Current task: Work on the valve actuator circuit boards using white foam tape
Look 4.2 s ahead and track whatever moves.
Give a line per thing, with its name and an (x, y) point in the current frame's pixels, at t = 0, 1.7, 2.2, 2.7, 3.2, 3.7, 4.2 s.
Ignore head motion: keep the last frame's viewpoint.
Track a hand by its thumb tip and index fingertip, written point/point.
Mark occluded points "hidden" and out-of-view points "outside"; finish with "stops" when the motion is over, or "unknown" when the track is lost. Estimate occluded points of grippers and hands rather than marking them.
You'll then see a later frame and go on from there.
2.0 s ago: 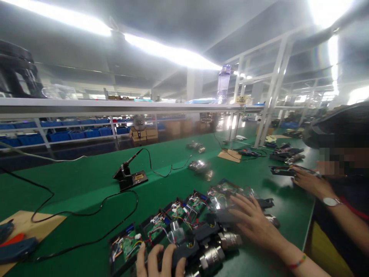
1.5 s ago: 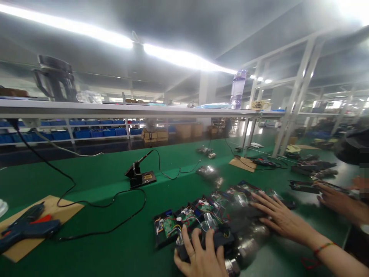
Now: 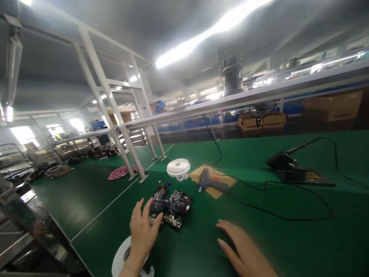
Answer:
valve actuator with open circuit board cover: (176, 208) outside outside outside outside outside outside
right hand: (219, 240)/(215, 225) outside/(276, 276) outside outside outside outside (291, 269)/outside

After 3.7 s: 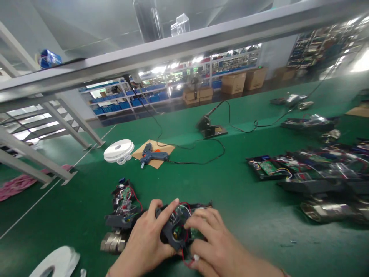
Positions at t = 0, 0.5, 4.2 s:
valve actuator with open circuit board cover: (179, 227) (187, 231) (182, 233)
roll of white foam tape: (55, 265) (55, 265) outside
left hand: (175, 247)/(176, 201) (168, 250)/(173, 205) outside/(79, 273)
right hand: (190, 258)/(193, 252) (201, 195)/(206, 202) (216, 250)/(208, 243)

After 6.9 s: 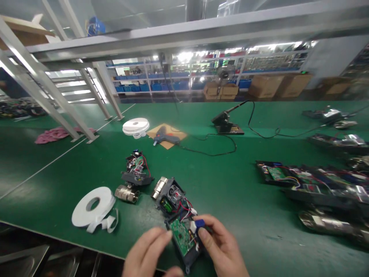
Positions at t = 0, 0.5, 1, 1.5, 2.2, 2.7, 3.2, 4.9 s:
valve actuator with open circuit board cover: (176, 212) (173, 210) (172, 208) (173, 208) (174, 210) (182, 204) (189, 199) (217, 182)
valve actuator with open circuit board cover: (135, 175) (135, 175) (135, 175) (135, 175) (135, 175) (136, 172) (147, 176) (147, 197)
left hand: (159, 255)/(159, 231) outside/(179, 233) outside/(179, 234) (192, 273)/(185, 248) (187, 260)/(187, 252) (140, 178)/(119, 165) (155, 179)/(144, 166) (148, 202)/(125, 186)
right hand: (200, 231)/(193, 223) (191, 252)/(185, 258) (192, 262)/(177, 258) (198, 263)/(183, 258) (199, 254)/(197, 254) unknown

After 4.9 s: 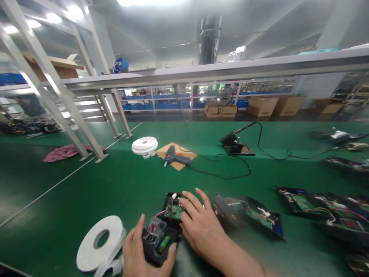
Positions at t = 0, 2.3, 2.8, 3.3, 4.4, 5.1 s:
valve actuator with open circuit board cover: (163, 231) hidden hidden hidden (201, 234) (199, 231)
roll of white foam tape: (101, 242) (102, 242) (101, 241) (101, 241) (177, 246) (179, 247)
left hand: (168, 239)/(142, 218) (123, 230)/(111, 227) (119, 237)/(110, 230) (117, 238)/(112, 231) (192, 262)/(190, 244) (193, 260)/(194, 247)

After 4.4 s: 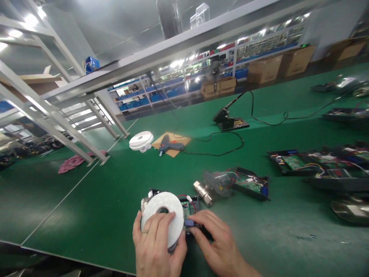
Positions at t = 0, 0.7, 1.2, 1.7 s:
valve actuator with open circuit board cover: (186, 206) (187, 205) (171, 210) (166, 209)
roll of white foam tape: (163, 219) (163, 219) (108, 227) (107, 222)
left hand: (179, 229)/(176, 215) (180, 227)/(178, 217) (118, 222)/(114, 214) (182, 237)/(174, 214)
right hand: (193, 228)/(187, 223) (189, 221)/(187, 219) (194, 216)/(189, 212) (190, 224)/(183, 222)

